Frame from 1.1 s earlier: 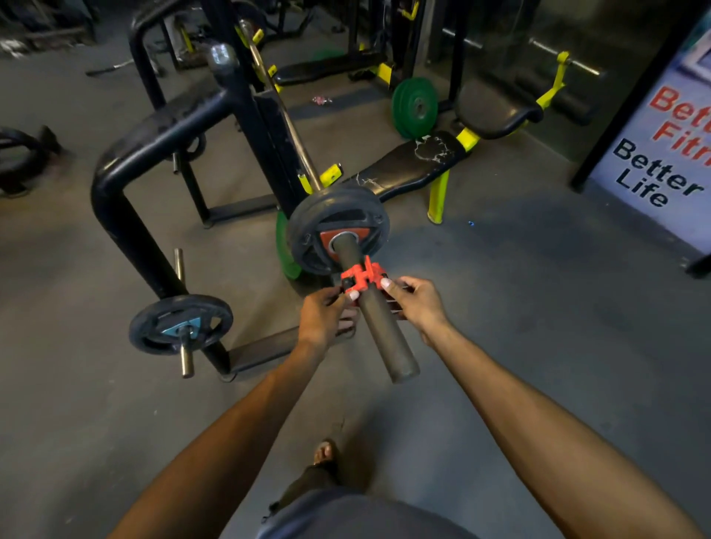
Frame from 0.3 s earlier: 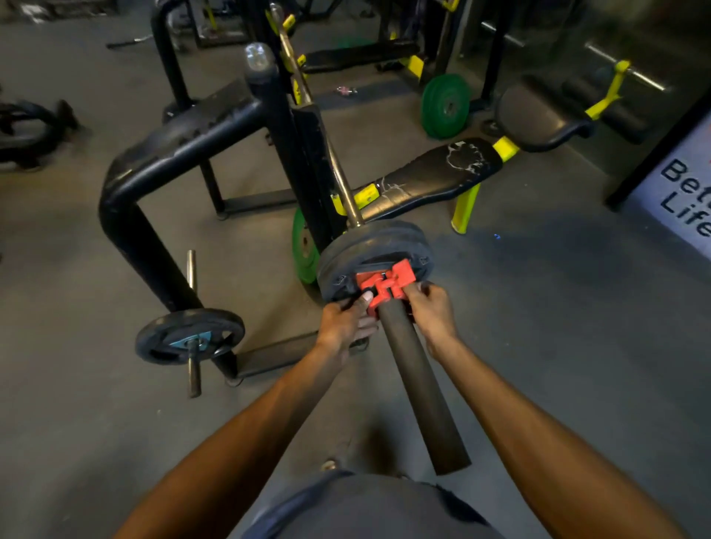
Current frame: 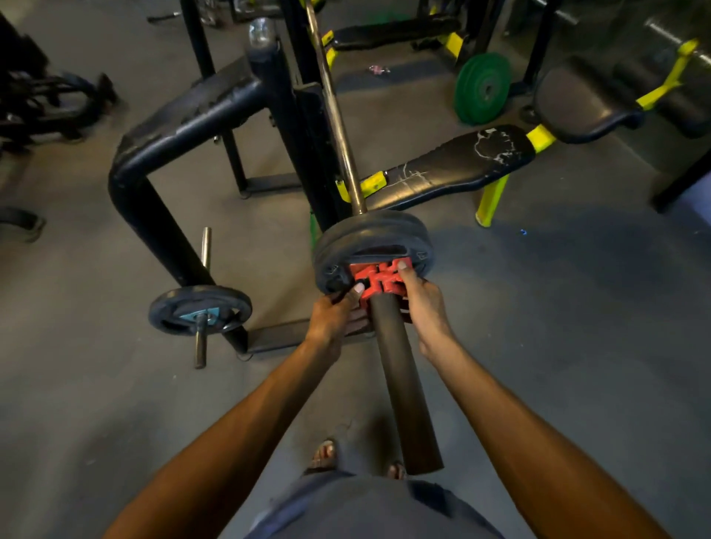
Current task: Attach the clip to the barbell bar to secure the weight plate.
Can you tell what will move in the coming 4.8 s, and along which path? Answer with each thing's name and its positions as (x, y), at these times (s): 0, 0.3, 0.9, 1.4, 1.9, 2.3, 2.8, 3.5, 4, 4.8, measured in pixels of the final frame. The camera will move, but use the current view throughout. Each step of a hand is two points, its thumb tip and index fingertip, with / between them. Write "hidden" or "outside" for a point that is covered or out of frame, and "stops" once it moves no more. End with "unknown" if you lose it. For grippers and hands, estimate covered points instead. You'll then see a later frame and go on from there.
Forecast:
red barbell clip: (382, 279) (385, 280) (355, 292) hidden hidden hidden hidden hidden hidden hidden
left hand: (361, 288)/(360, 289) (363, 287)/(366, 291) (218, 345)/(223, 338) outside outside outside outside (95, 8)/(106, 9) outside outside
right hand: (400, 257)/(384, 281) (402, 272)/(393, 283) (261, 307)/(264, 289) outside/(8, 360) outside outside outside/(3, 75) (104, 2)/(115, 5) outside outside

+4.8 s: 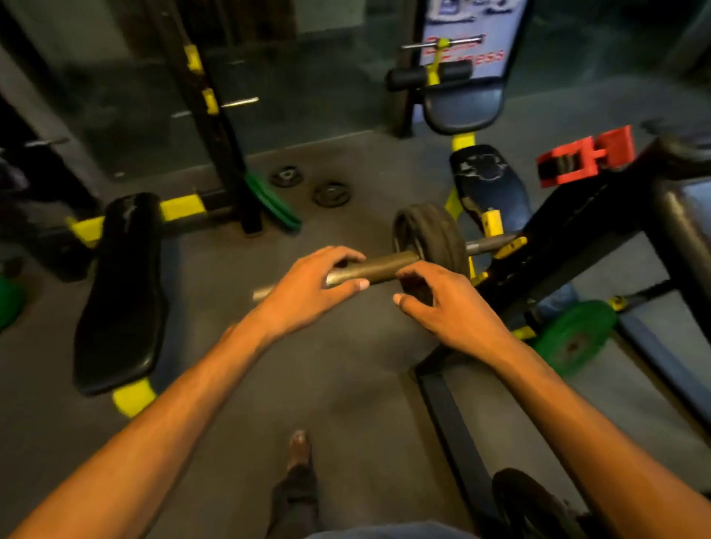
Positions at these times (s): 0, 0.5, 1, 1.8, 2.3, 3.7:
red barbell clip: (582, 158) (582, 158) (587, 156) (344, 190) (246, 268) (414, 265)
left hand: (367, 286)/(364, 263) (445, 196)/(455, 184) (589, 117)/(584, 160) (326, 171)/(334, 175) (221, 252)/(239, 242) (395, 249)/(398, 256)
right hand: (393, 296)/(396, 280) (481, 197)/(499, 184) (565, 149)/(626, 135) (341, 175)/(363, 169) (228, 262)/(256, 245) (397, 275)/(396, 281)

